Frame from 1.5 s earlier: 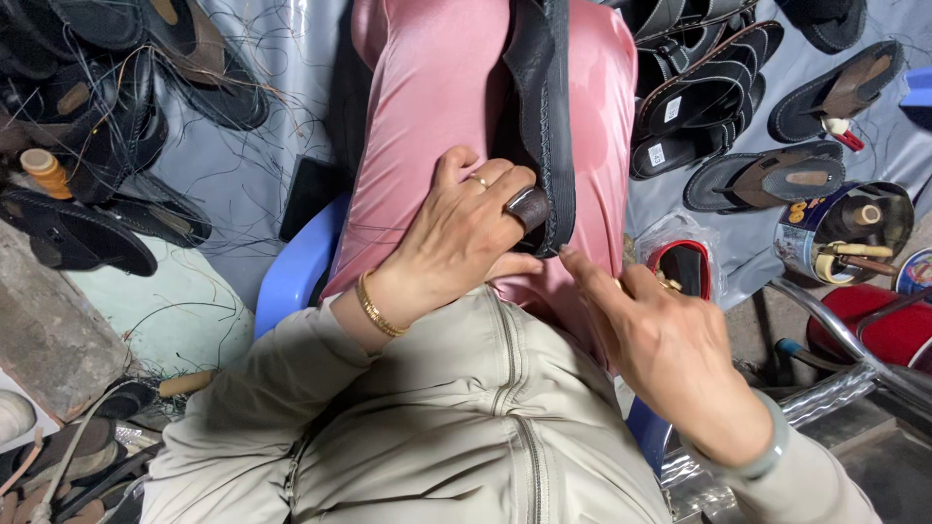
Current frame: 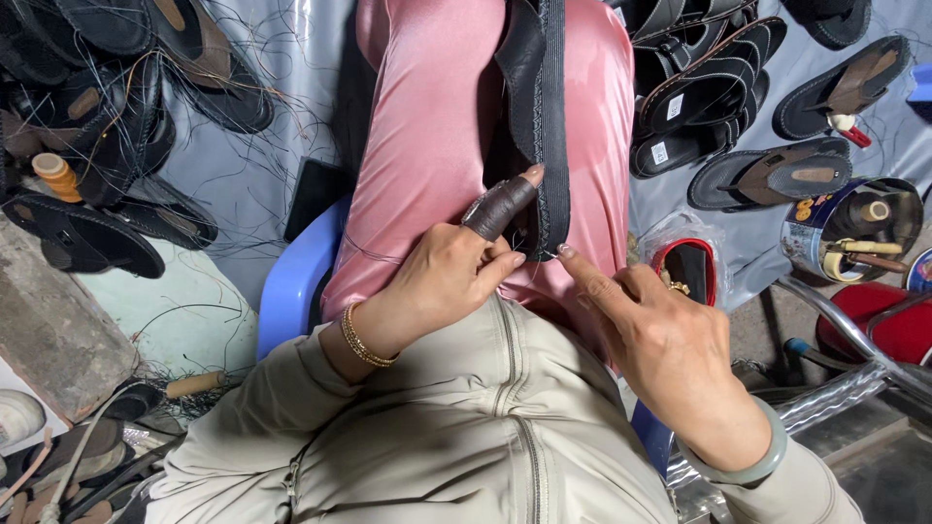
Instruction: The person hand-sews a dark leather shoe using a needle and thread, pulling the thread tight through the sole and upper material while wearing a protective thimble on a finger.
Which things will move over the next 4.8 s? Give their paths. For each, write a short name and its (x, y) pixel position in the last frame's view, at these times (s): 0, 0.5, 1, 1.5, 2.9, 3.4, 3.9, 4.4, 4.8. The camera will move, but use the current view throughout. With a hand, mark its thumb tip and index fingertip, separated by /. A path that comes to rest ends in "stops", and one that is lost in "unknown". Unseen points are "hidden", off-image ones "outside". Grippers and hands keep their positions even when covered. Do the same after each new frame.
wooden-handled sewing awl: (612, 282) (552, 257) (639, 278) (658, 343) (609, 290) (633, 334) (619, 294) (607, 259) (578, 249)
black sewing thread: (382, 253) (366, 254) (570, 265) (489, 201) (506, 235) (466, 182) (420, 212) (504, 240) (380, 207)
left hand: (517, 259)/(510, 246) (519, 245)/(507, 257) (533, 276)/(561, 222) (431, 147)/(395, 130) (468, 248)/(485, 225) outside/(335, 26) (149, 127)/(191, 144) (520, 275)/(493, 205) (542, 262)/(511, 218)
right hand: (581, 299)/(569, 251) (567, 281)/(559, 254) (633, 322)/(611, 256) (637, 339)/(637, 335) (593, 280)/(599, 258) (681, 266)/(673, 307) (642, 287)/(626, 224) (610, 292)/(573, 236) (614, 273)/(603, 263)

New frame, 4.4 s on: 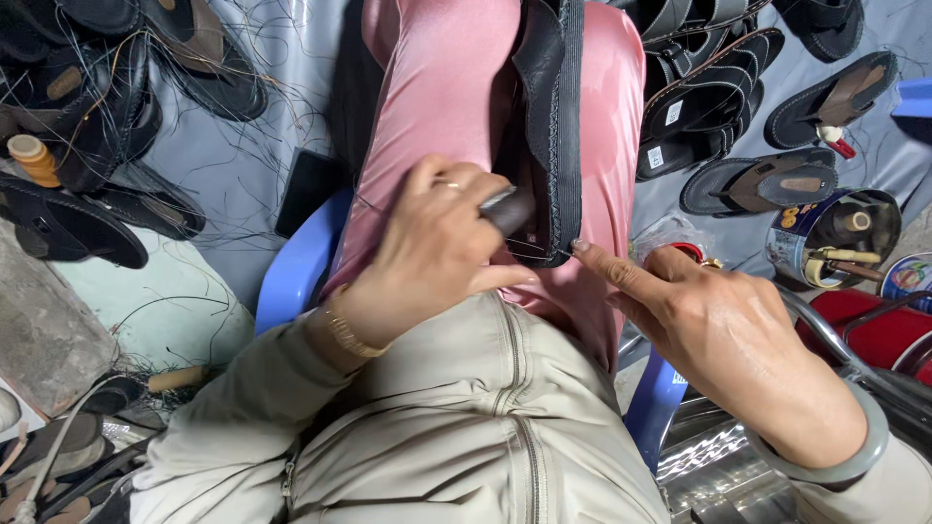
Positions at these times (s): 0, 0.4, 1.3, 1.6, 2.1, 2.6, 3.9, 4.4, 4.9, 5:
wooden-handled sewing awl: (619, 266) (588, 254) (635, 261) (650, 263) (648, 311) (597, 323) hidden (630, 318) (710, 256) (688, 258)
black sewing thread: (517, 245) (388, 205) (535, 263) (591, 276) (520, 243) (573, 274) (508, 256) (509, 220) (575, 263) (511, 238)
left hand: (532, 280)/(508, 209) (551, 266)/(522, 221) (526, 284)/(544, 218) (546, 272)/(533, 242) (509, 204)/(492, 150) (580, 226)/(554, 215) (445, 299)/(411, 285) outside (553, 290)/(515, 275) (437, 237)/(459, 228)
right hand: (620, 299)/(586, 242) (623, 279)/(612, 269) (585, 304)/(575, 239) (698, 349)/(661, 276) (625, 310)/(617, 314) (618, 264)/(605, 279) (852, 248)/(871, 225) (650, 281)/(665, 302) (665, 249)/(673, 253) (657, 271)/(655, 230)

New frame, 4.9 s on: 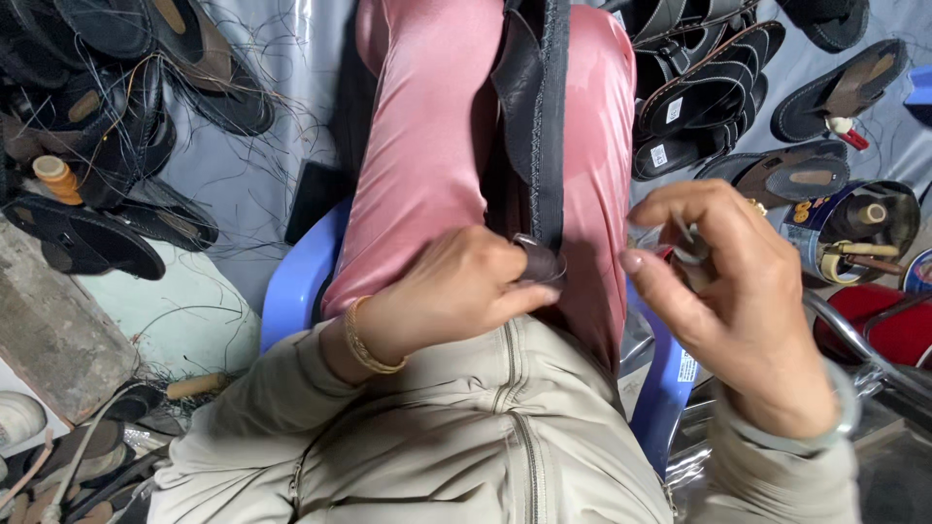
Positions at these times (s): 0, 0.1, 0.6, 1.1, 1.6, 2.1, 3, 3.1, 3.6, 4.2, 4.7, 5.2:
wooden-handled sewing awl: (687, 250) (668, 253) (604, 273) (600, 275) (596, 278) (594, 276) (592, 274) (592, 274) (654, 329) (632, 310) (603, 278) (627, 304)
black sewing thread: (561, 262) (493, 239) (495, 251) (509, 254) (382, 200) (378, 202) (376, 242) (551, 265) (495, 242) (422, 184) (497, 225) (444, 200)
left hand: (544, 290)/(506, 276) (421, 240)/(444, 231) (482, 246)/(461, 205) (529, 281)/(509, 216) (526, 263)/(516, 217) (516, 264)/(506, 225) (504, 305)/(525, 231) (513, 290)/(520, 239) (458, 203)/(408, 208) (525, 317)/(534, 278) (438, 193)/(455, 200) (256, 24)/(305, 37)
right hand: (644, 245)/(652, 248) (639, 268)/(633, 227) (609, 299)/(567, 251) (618, 303)/(570, 249) (604, 315)/(565, 249) (555, 278)/(564, 263) (574, 301)/(550, 235) (623, 307)/(578, 244) (656, 337)/(630, 345) (621, 321)/(599, 268) (586, 270)/(580, 231) (645, 251)/(645, 297)

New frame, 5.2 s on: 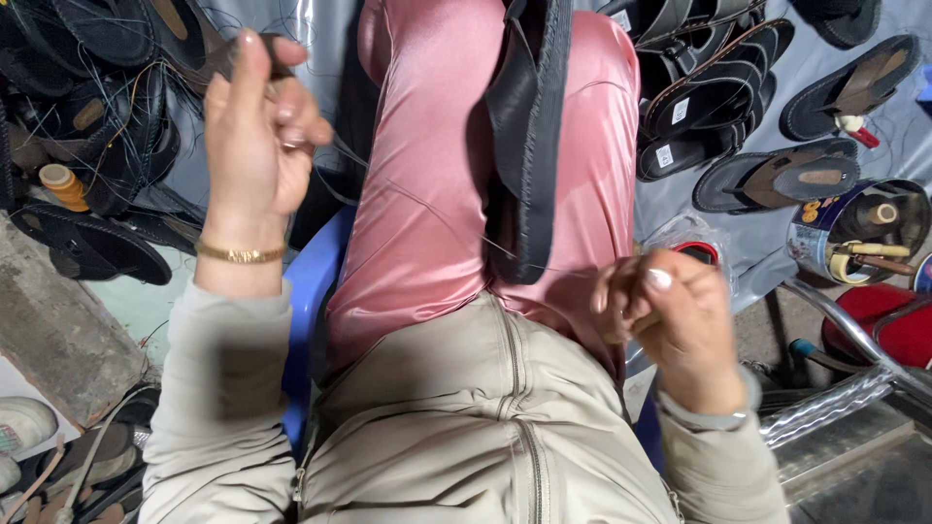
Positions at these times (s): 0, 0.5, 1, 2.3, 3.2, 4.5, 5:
wooden-handled sewing awl: (629, 320) (596, 268) (589, 277) hidden (592, 292) (627, 311) (672, 275)
black sewing thread: (444, 215) (432, 234) (376, 213) (518, 267) (418, 203) (452, 228) (442, 192)
left hand: (254, 41)/(305, 51) (162, 156)/(151, 150) (530, 290)/(508, 222) (505, 295)/(530, 227) (492, 273)/(521, 239) (268, 80)/(288, 121) (529, 288)/(527, 270)
right hand: (648, 268)/(647, 312) (613, 293)/(582, 245) (615, 306)/(567, 250) (575, 299)/(553, 236) (555, 285)/(563, 292) (659, 260)/(668, 292) (628, 259)/(639, 273)

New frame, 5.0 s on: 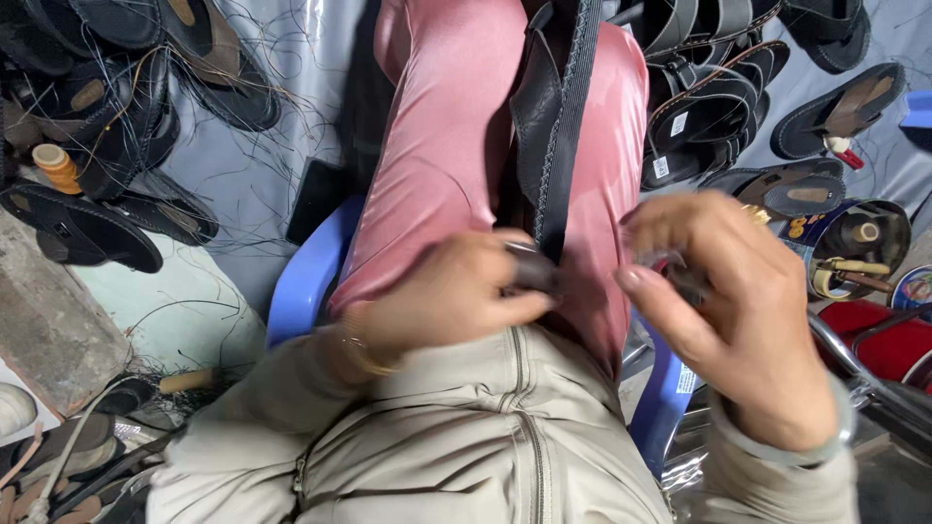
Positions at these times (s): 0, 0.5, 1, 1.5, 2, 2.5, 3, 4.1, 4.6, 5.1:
black leather sandal: (553, 131) (553, 131) (560, 135) (567, 146) (564, 143) (560, 146) (557, 143) (557, 145) (554, 137) (554, 137)
wooden-handled sewing awl: (681, 277) (592, 269) (584, 259) (563, 269) (559, 265) (603, 261) (649, 257) (750, 239) (666, 276) (699, 277)
black sewing thread: (459, 189) (498, 251) (508, 254) (518, 256) (521, 254) (527, 256) (592, 271) (590, 248) (491, 212) (597, 257)
left hand: (538, 287)/(537, 269) (424, 223)/(422, 192) (545, 288)/(516, 227) (517, 280)/(518, 256) (516, 287)/(507, 276) (516, 267)/(497, 278) (531, 267)/(517, 251) (500, 275)/(489, 240) (348, 107)/(378, 96) (494, 225)/(534, 184)
right hand: (640, 261)/(650, 274) (609, 294)/(568, 244) (610, 284)/(586, 249) (584, 294)/(598, 284) (570, 276)/(592, 286) (565, 287)/(554, 235) (685, 331)/(645, 260) (726, 255)/(747, 202) (624, 267)/(617, 275) (663, 255)/(672, 285)

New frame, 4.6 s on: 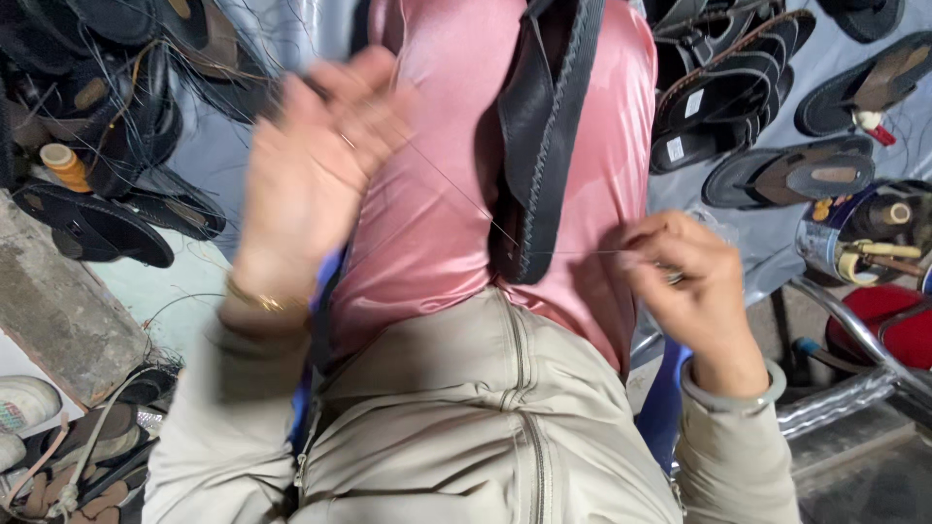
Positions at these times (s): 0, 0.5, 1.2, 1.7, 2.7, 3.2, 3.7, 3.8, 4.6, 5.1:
black leather sandal: (545, 134) (545, 134) (545, 134) (561, 116) (563, 131) (556, 131) (544, 136) (552, 143) (548, 127) (538, 117)
wooden-handled sewing awl: (667, 274) (697, 281) (594, 258) (567, 240) (594, 253) (672, 263) (817, 314) (668, 339) (667, 287) hidden
black sewing thread: (481, 211) (589, 259) (506, 244) (391, 208) (529, 241) (577, 254) (576, 303) (582, 318) (586, 268) (581, 270)
left hand: (327, 105)/(359, 93) (483, 225)/(524, 181) (510, 285)/(487, 229) (543, 271)/(519, 220) (528, 276)/(543, 201) (531, 260)/(510, 206) (553, 301)/(533, 197) (554, 304)/(542, 223) (560, 319)/(516, 218) (557, 290)/(523, 190)
right hand: (623, 265)/(616, 273) (658, 258)/(669, 289) (622, 281)/(575, 234) (584, 264)/(575, 247) (633, 282)/(583, 225) (669, 292)/(676, 216) (794, 331)/(821, 282) (606, 357)/(627, 307) (655, 276)/(650, 227) (763, 285)/(779, 231)

